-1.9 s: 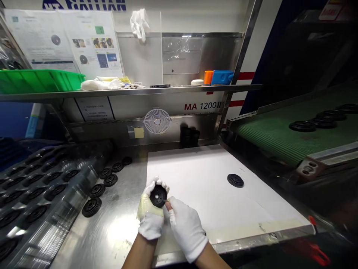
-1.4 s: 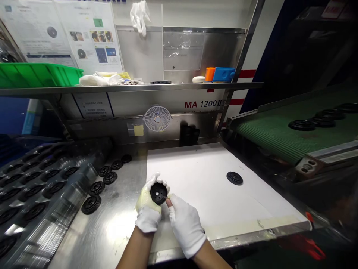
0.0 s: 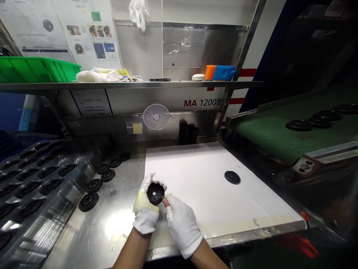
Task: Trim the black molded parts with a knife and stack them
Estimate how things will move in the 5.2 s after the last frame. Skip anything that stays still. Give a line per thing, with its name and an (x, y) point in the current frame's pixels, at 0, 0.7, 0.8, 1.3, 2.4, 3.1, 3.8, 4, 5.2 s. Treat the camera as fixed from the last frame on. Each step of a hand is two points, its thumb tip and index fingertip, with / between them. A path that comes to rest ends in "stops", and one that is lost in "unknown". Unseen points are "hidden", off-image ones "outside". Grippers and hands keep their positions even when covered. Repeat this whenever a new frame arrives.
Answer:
utility knife: (163, 197) (168, 197) (169, 197) (155, 203) (166, 213) (185, 239) (194, 199) (246, 189) (215, 192)
black molded disc: (156, 194) (167, 185) (165, 188) (150, 192) (158, 210) (164, 241) (194, 181) (200, 178) (195, 196)
left hand: (152, 177)/(153, 174) (162, 174)/(161, 167) (163, 177)/(165, 169) (149, 178)/(151, 171) (156, 189)/(163, 179) (156, 202)/(162, 192) (183, 169)/(187, 166) (188, 165)/(191, 163) (185, 188)/(189, 173)
right hand: (166, 201)/(164, 207) (172, 199)/(170, 204) (173, 198)/(171, 203) (160, 206)/(158, 211) (170, 214)/(169, 223) (190, 249)/(184, 258) (196, 199)/(193, 211) (252, 188)/(235, 188) (209, 193)/(210, 196)

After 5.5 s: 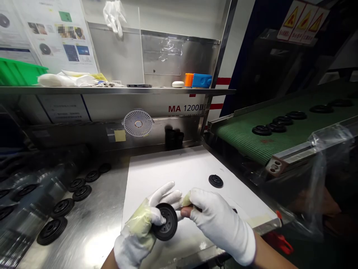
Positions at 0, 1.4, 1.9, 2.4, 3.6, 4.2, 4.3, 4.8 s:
utility knife: (191, 207) hidden hidden hidden (147, 211) (146, 213) stops
black molded disc: (164, 221) (121, 223) (81, 224) (48, 224) stops
black molded disc: (261, 130) hidden hidden (210, 197) (134, 213) stops
left hand: (159, 220)/(170, 186) (121, 219)/(130, 191) (76, 226)/(76, 211) (91, 209)/(96, 198) (133, 194)/(134, 195) (132, 199)/(134, 190) (131, 197)/(131, 190) (129, 200)/(133, 189)

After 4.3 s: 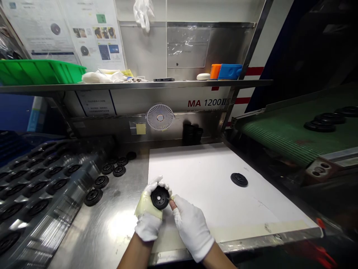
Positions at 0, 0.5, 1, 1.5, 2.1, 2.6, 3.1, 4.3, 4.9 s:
right hand: (173, 202)/(171, 207) (172, 205)/(169, 207) (172, 204)/(170, 208) (171, 206)/(168, 209) (171, 206)/(169, 212) (173, 207)/(169, 210) (171, 209)/(168, 214) (171, 208)/(169, 213) (176, 207)/(173, 212)

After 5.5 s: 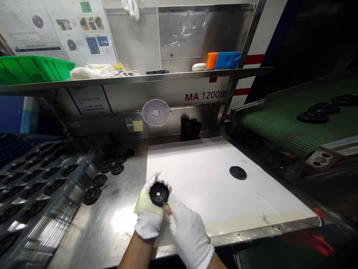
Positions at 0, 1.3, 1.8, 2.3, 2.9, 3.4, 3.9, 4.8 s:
utility knife: (167, 205) (187, 192) (189, 189) (181, 190) (183, 188) (218, 179) (225, 189) (200, 197)
black molded disc: (159, 194) (174, 184) (171, 190) (169, 191) (169, 192) (163, 182) (165, 191) (168, 197)
left hand: (156, 177)/(157, 173) (165, 169)/(169, 166) (174, 183)/(170, 179) (172, 183)/(166, 181) (172, 184)/(168, 178) (156, 173)/(163, 167) (162, 176)/(168, 172) (165, 179)/(170, 178)
right hand: (171, 208)/(167, 211) (187, 192)/(184, 205) (189, 190)/(185, 187) (188, 192)/(181, 191) (188, 193)/(184, 188) (212, 181)/(212, 179) (209, 190)/(200, 179) (179, 190)/(179, 195)

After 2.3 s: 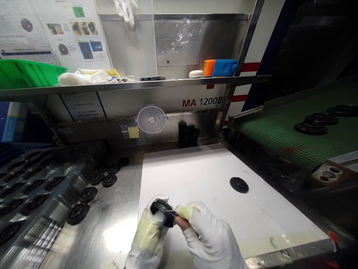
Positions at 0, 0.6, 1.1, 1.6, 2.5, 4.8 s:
utility knife: (177, 215) (179, 212) (218, 196) (229, 217) (199, 224) hidden
black molded disc: (163, 213) (163, 213) (156, 201) (158, 212) (163, 220) hidden
black molded disc: (310, 129) (310, 129) (310, 129) (310, 129) (310, 129) (224, 179)
left hand: (167, 204)/(161, 199) (167, 205)/(163, 195) (149, 191)/(157, 182) (156, 194)/(163, 188) (159, 198)/(165, 196) (153, 185)/(156, 178)
right hand: (184, 219)/(177, 216) (185, 218)/(180, 212) (212, 198)/(212, 194) (209, 218)/(199, 199) (174, 214)/(174, 219) (211, 169)/(208, 172)

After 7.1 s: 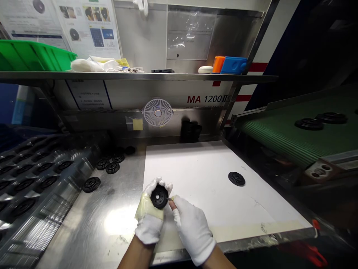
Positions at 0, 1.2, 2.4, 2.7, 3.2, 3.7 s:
utility knife: (169, 200) (166, 206) (175, 193) (170, 194) (170, 195) (168, 198)
black molded disc: (159, 197) (160, 195) (168, 185) (169, 183) (169, 183) (165, 187)
left hand: (162, 186)/(160, 180) (160, 183)/(161, 173) (166, 173)/(169, 166) (166, 171)/(165, 163) (165, 171)/(164, 165) (163, 171)/(162, 168)
right hand: (173, 203)/(173, 210) (170, 207)/(168, 213) (179, 196)/(175, 199) (175, 198)/(173, 203) (175, 200)/(172, 204) (174, 202)/(171, 208)

